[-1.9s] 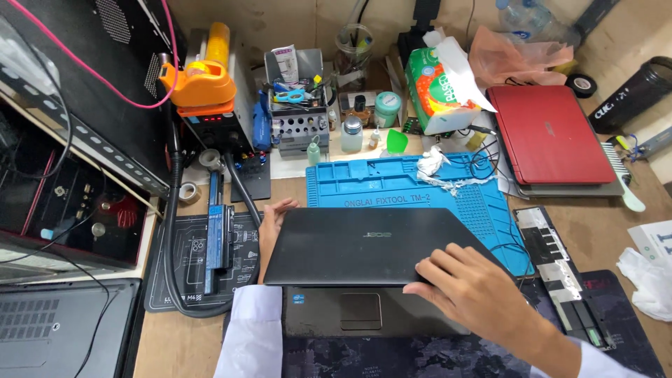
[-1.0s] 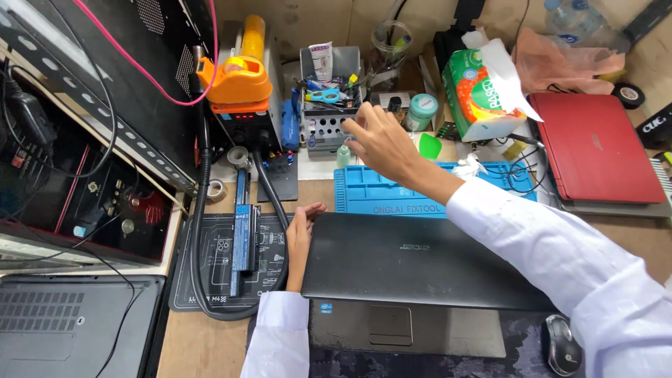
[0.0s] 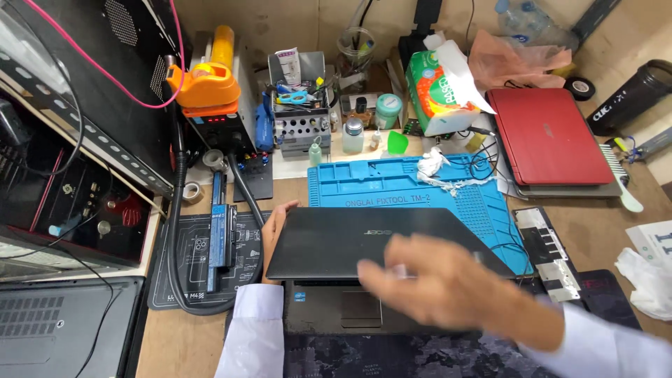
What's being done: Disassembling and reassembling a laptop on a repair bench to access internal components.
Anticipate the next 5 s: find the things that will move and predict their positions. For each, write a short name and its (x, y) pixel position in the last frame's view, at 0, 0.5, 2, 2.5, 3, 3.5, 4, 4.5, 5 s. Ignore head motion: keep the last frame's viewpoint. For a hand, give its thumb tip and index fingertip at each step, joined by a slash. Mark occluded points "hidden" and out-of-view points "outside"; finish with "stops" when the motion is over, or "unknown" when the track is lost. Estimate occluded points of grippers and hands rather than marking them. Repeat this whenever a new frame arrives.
black Acer laptop: (376, 265) (379, 266) (368, 234) (368, 222) stops
thin metal pry tool: (399, 273) hidden hidden hidden (488, 251) (437, 229) (423, 233) (437, 250) (426, 244)
left hand: (281, 208)/(299, 202) (293, 236)/(297, 218) (273, 189)/(273, 204) (283, 181)/(284, 191) (357, 208)/(355, 205) (404, 255)/(394, 231) stops
right hand: (382, 283)/(365, 274) (457, 297)/(465, 290) (446, 286)/(455, 279) (473, 258)/(460, 265) (478, 249)/(466, 247) (421, 230)/(417, 229) (413, 237)/(412, 237) (415, 238)/(416, 240) (405, 234)/(416, 242)

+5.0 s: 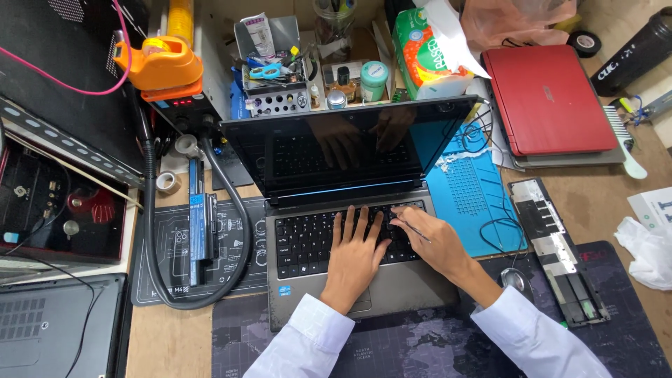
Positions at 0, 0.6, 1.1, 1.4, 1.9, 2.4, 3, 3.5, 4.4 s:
thin metal pry tool: (412, 228) (400, 239) (402, 173) (412, 176) (410, 178) (407, 179) (413, 177) (427, 180) (407, 198)
left hand: (391, 239)/(380, 214) (377, 235)/(375, 214) (379, 224)/(371, 206) (379, 220)/(369, 206) (379, 221)/(371, 211) (378, 214)/(371, 212) (380, 216)/(374, 211) (379, 206)/(374, 206) (394, 211)/(386, 199)
right hand: (390, 218)/(401, 226) (389, 225)/(392, 229) (390, 184)/(388, 182) (401, 183)/(401, 183) (390, 205)/(391, 206) (393, 189)/(392, 192) (394, 187)/(391, 191) (413, 184)/(413, 189) (391, 202)/(391, 205)

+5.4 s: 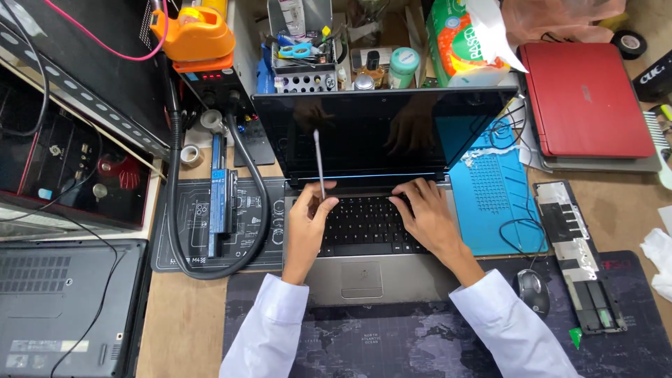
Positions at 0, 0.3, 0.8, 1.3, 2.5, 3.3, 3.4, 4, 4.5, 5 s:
thin metal pry tool: (319, 166) (306, 190) (309, 213) (328, 237) (316, 169) (279, 231) (281, 230) (294, 236) (276, 211) (257, 187)
left hand: (334, 198)/(335, 184) (324, 196)/(330, 193) (332, 202)/(330, 204) (336, 213)/(335, 216) (332, 181)/(329, 187) (298, 210)/(299, 214) (297, 209)/(299, 213) (302, 213)/(301, 215) (301, 202)/(301, 204) (278, 188)/(280, 195)

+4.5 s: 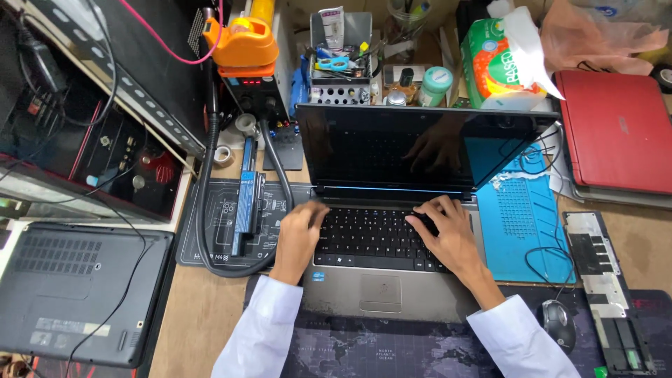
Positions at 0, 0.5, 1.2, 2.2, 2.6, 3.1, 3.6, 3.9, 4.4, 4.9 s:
thin metal pry tool: (302, 217) (287, 192) (295, 197) (271, 199) (305, 212) (443, 279) (450, 257) (404, 236) (387, 237) (367, 249)
laptop keyboard with silver back: (390, 238) (390, 238) (389, 239) (394, 243) (401, 289) stops
left hand: (328, 210)/(327, 212) (306, 195)/(307, 201) (314, 204)/(311, 211) (304, 202)/(302, 207) (329, 223)/(331, 229) (398, 293)/(420, 295) (405, 280)/(402, 263) (402, 282)/(402, 261) (403, 286)/(402, 264) (401, 288)/(403, 267)
right hand: (411, 219)/(416, 213) (411, 218)/(417, 213) (410, 218)/(418, 212) (424, 225)/(426, 217) (428, 320)/(431, 314) (425, 295)/(418, 273) (439, 269)/(431, 263) (411, 246)/(411, 250) (395, 240)/(401, 241) (397, 248)/(400, 248)

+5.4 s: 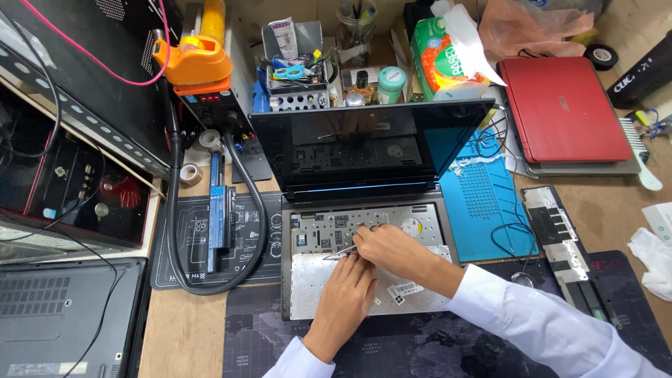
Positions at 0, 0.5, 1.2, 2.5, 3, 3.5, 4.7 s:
black Acer laptop: (364, 208) (364, 208) (364, 208) (370, 251) (372, 250) stops
thin metal pry tool: (342, 252) (352, 246) (381, 166) (399, 288) (370, 151) (305, 115) hidden
laptop keyboard with silver back: (372, 282) (374, 284) (382, 258) (370, 268) stops
left hand: (375, 280)/(374, 265) (376, 284)/(375, 261) (378, 260)/(386, 247) (262, 195)/(288, 184) (257, 199)/(284, 188) (263, 198)/(290, 188) (263, 197)/(290, 189)
right hand: (372, 244)/(369, 245) (367, 243)/(373, 242) (387, 157)/(393, 120) (409, 295)/(408, 252) (372, 172)/(370, 160) (314, 110)/(315, 104) (328, 259)/(327, 226)

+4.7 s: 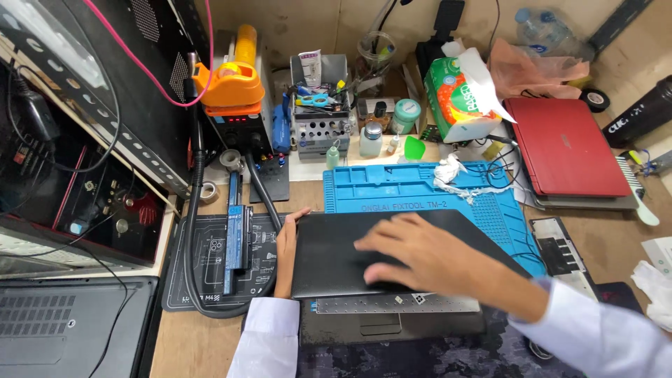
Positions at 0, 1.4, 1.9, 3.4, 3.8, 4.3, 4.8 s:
black Acer laptop: (397, 271) (397, 260) (385, 234) stops
laptop keyboard with silver back: (397, 305) (397, 305) (397, 305) (397, 305) (397, 305) (409, 285) (414, 287)
left hand: (287, 218)/(313, 210) (305, 250)/(293, 229) (306, 249)/(303, 225) (304, 249)/(319, 237) stops
right hand: (364, 282)/(361, 250) (416, 238)/(435, 227) (409, 152)/(431, 149) (422, 187)/(433, 145) (392, 312)/(389, 248) (391, 327)/(384, 262) (395, 326)/(383, 262)

